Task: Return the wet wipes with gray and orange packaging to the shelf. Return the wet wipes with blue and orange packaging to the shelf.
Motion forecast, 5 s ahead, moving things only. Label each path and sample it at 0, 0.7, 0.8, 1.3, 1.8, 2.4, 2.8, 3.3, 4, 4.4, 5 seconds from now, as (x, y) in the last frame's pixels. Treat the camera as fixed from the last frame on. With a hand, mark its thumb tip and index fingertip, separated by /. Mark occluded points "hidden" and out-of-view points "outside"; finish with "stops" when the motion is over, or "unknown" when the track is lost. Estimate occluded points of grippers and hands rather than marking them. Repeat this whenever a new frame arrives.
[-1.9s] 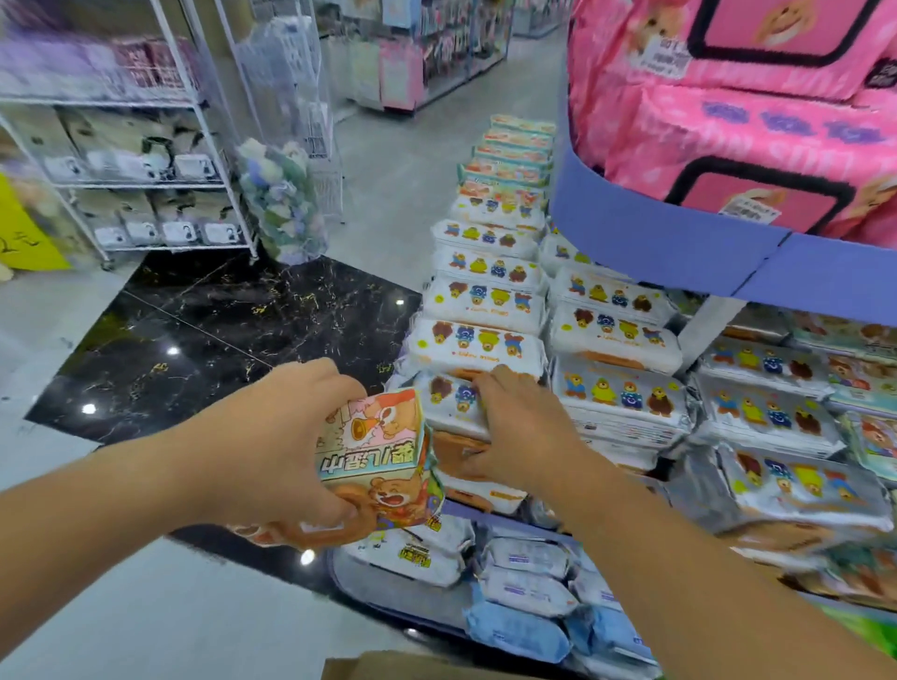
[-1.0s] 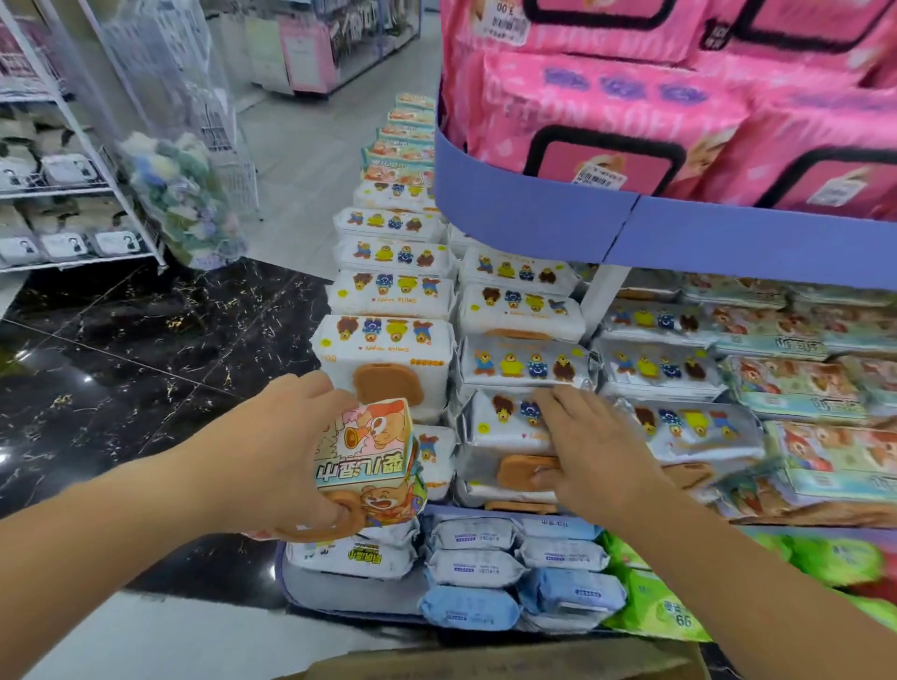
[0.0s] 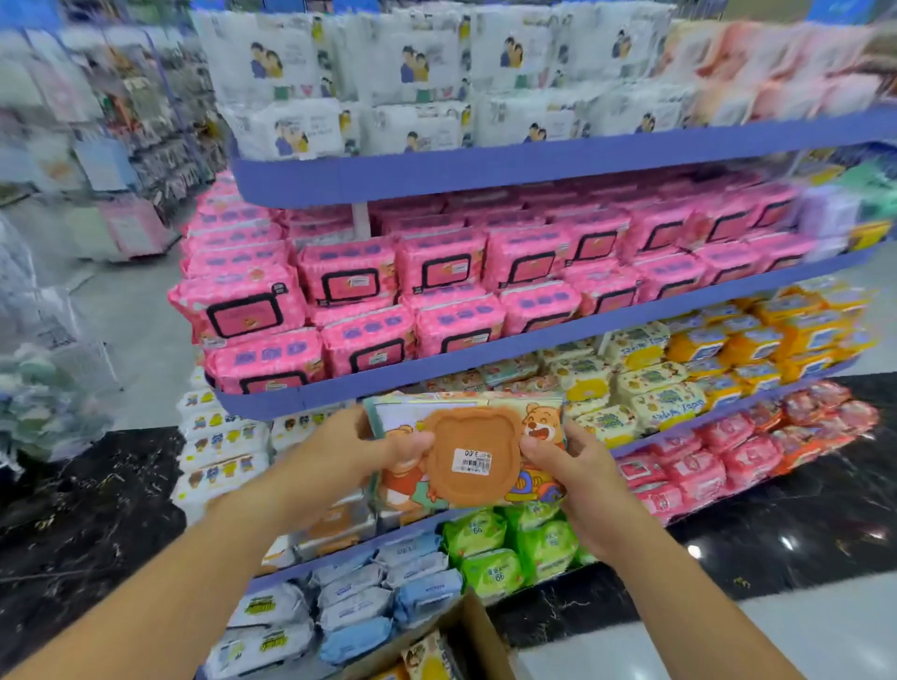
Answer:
orange and teal cartoon bear wipes pack: (469, 451) (597, 441) (587, 440) (548, 430) stops
left hand: (428, 450)/(417, 429) (601, 458)/(558, 405) (587, 455)/(543, 406) (551, 442)/(518, 404) (577, 389)/(542, 395) (529, 488)/(499, 494) outside outside outside outside outside
right hand: (512, 453)/(513, 425) (650, 460)/(621, 413) (632, 458)/(608, 415) (577, 437)/(562, 407) (609, 383)/(597, 381) (605, 424)/(574, 417) (479, 635)/(462, 602) outside outside outside outside

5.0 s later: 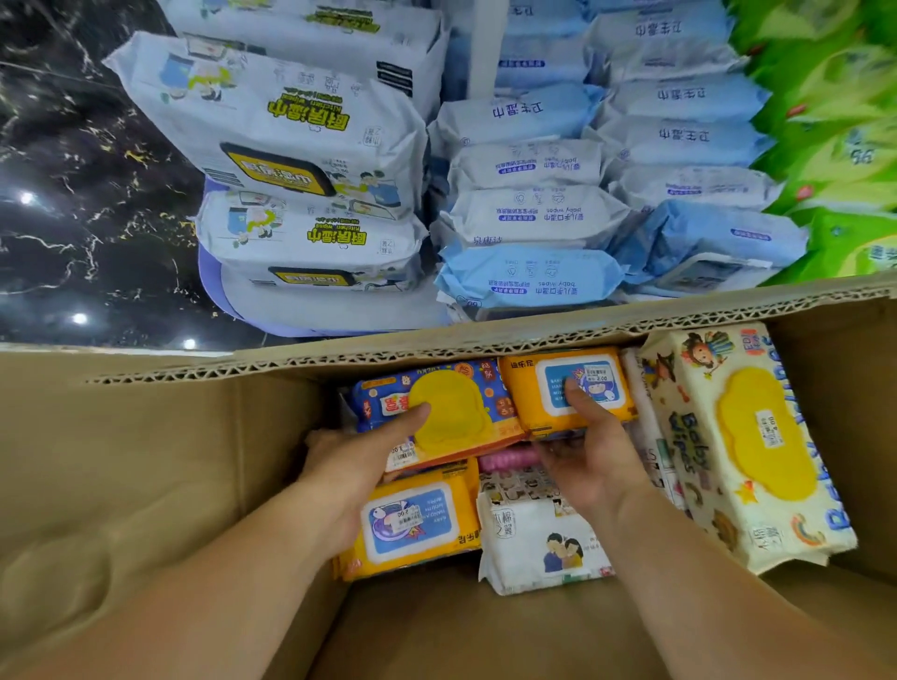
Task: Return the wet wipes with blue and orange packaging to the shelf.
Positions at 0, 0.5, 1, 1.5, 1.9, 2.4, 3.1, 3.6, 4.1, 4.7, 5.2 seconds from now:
blue and orange wipes pack with yellow lid: (437, 412) (445, 431) hidden hidden hidden hidden hidden hidden hidden hidden hidden
orange wipes pack with white and blue lid: (569, 388) (604, 409) hidden hidden hidden hidden hidden hidden hidden hidden hidden
left hand: (439, 403)/(395, 430) (458, 452)/(406, 436) unknown
right hand: (560, 381)/(555, 378) (609, 410)/(587, 392) unknown

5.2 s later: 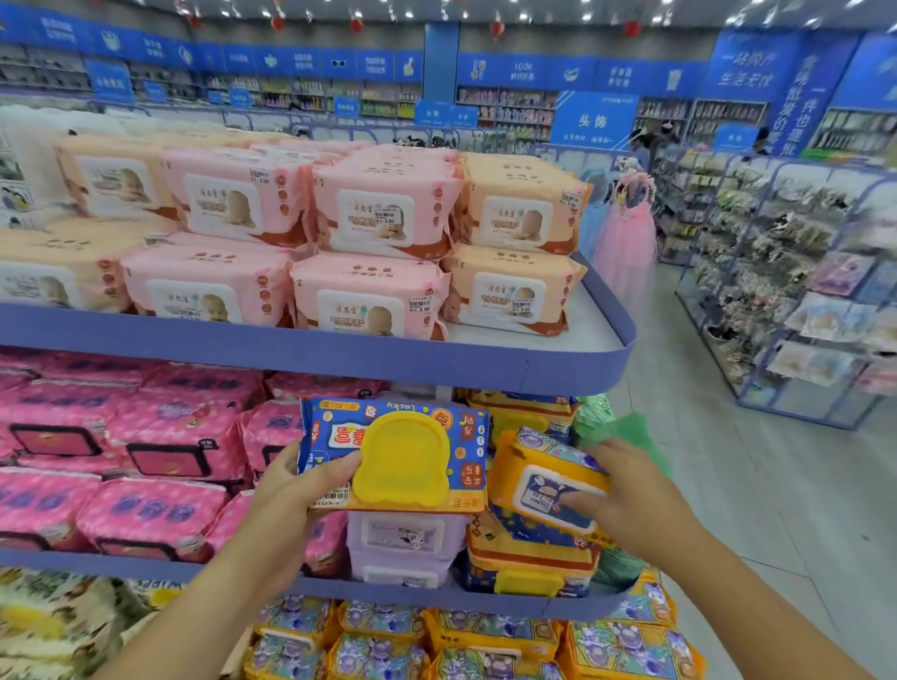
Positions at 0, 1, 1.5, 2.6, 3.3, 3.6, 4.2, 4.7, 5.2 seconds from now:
blue and orange wipes pack with yellow lid: (395, 456) (456, 439) (644, 454) (536, 454) (510, 484) (510, 484) (510, 484) (510, 484) hidden
orange wipes pack with white and blue lid: (554, 488) (477, 449) (440, 431) (435, 438) (421, 443) (418, 505) (372, 437) (193, 675) outside
left hand: (364, 477)/(356, 438) (425, 452)/(424, 424) (616, 469)/(571, 416) (500, 449)/(472, 408) (392, 406)/(386, 413) (408, 477)/(418, 487) (334, 434)/(335, 424) outside outside
right hand: (558, 492)/(574, 456) (528, 428)/(517, 431) (663, 461)/(658, 431) (546, 463)/(561, 435) (436, 491)/(464, 418) (442, 573)/(465, 467) (428, 442)/(443, 392) (252, 671)/(281, 594) outside

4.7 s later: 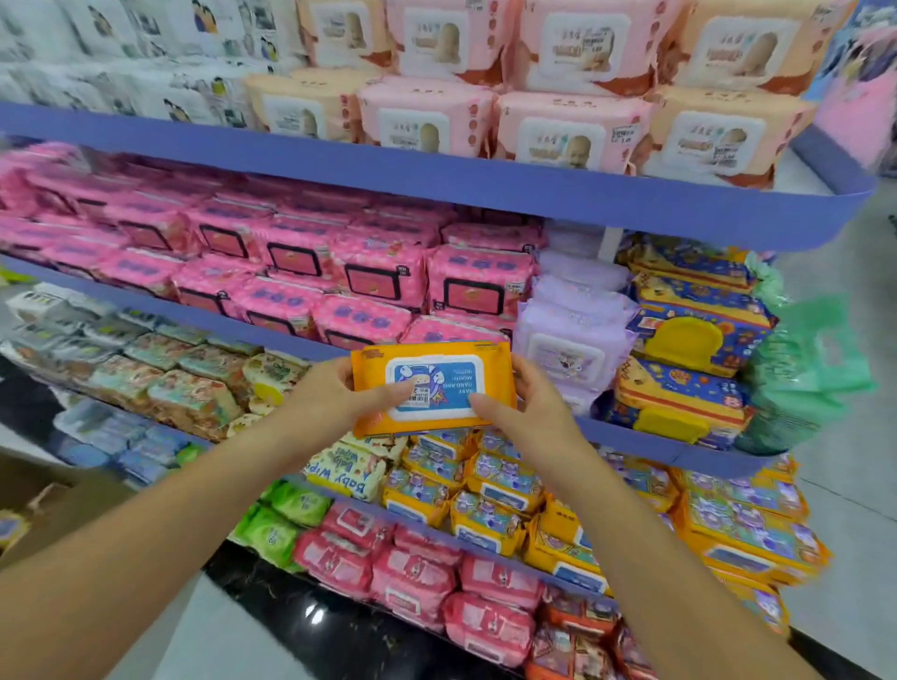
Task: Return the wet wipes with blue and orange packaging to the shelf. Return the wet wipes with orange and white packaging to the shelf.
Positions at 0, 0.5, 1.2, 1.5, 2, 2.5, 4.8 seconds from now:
orange wipes pack with white and blue lid: (433, 387) (384, 478) (422, 455) (413, 458) (421, 459) (416, 459) hidden
left hand: (410, 393)/(404, 389) (367, 498)/(365, 460) (410, 471)/(414, 441) (403, 469)/(409, 442) (404, 460)/(416, 433) (409, 458)/(411, 428) unknown
right hand: (465, 400)/(481, 363) (406, 504)/(426, 469) (432, 476)/(460, 452) (424, 474)/(449, 455) (438, 473)/(454, 451) (430, 469)/(450, 452) unknown

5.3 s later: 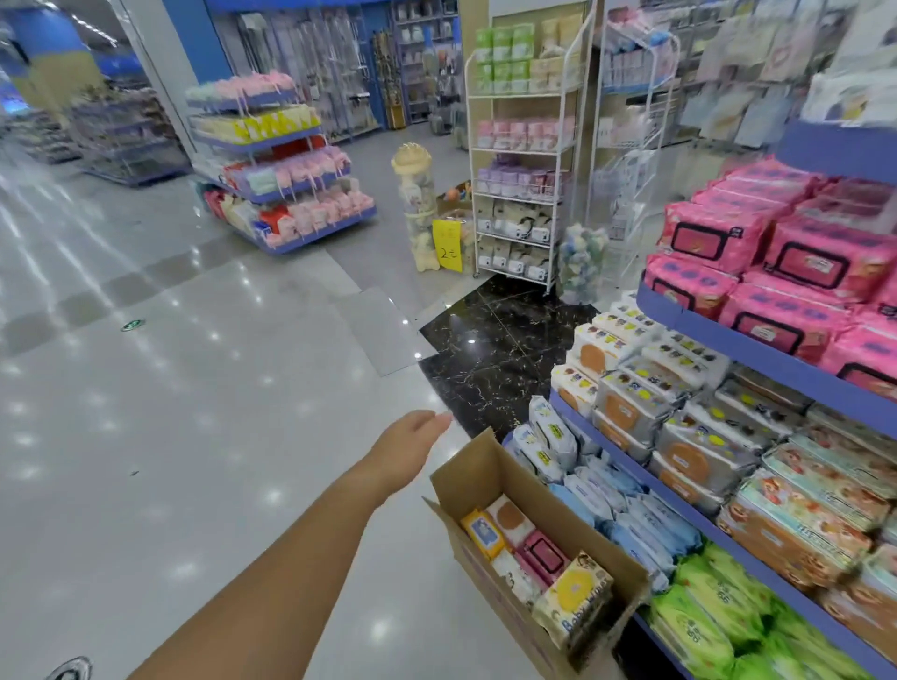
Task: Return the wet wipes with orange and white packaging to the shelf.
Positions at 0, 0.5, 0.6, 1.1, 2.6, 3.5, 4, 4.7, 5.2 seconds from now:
orange wipes pack with white and blue lid: (484, 533) (484, 533) (484, 533) (488, 535) (497, 431) (578, 232) (863, 133) outside (841, 39)
white wipes pack with family picture: (514, 576) (514, 576) (514, 576) (511, 574) (555, 493) (736, 295) outside outside outside

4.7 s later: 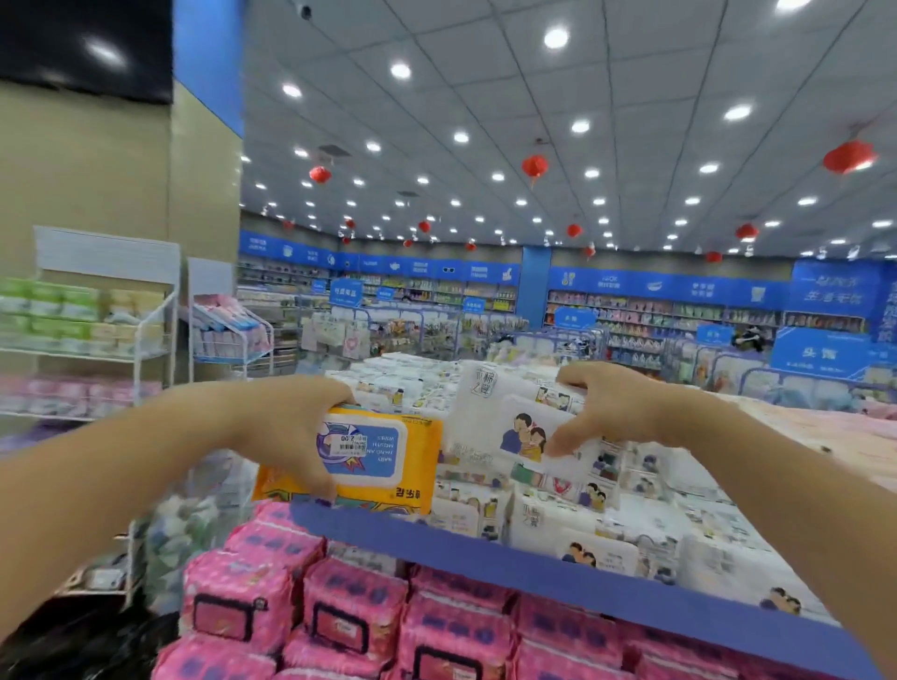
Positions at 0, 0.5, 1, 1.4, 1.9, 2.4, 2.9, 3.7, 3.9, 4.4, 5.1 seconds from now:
orange wipes pack with white and blue lid: (350, 457) (266, 458) (200, 458) (347, 431) (880, 617) outside outside outside outside outside outside
white wipes pack with family picture: (533, 435) (325, 399) (350, 426) (444, 447) hidden hidden hidden hidden hidden hidden hidden
right hand: (534, 445)/(551, 402) (324, 405)/(346, 351) (345, 420)/(377, 393) (416, 379)/(414, 392) outside outside outside outside outside outside outside

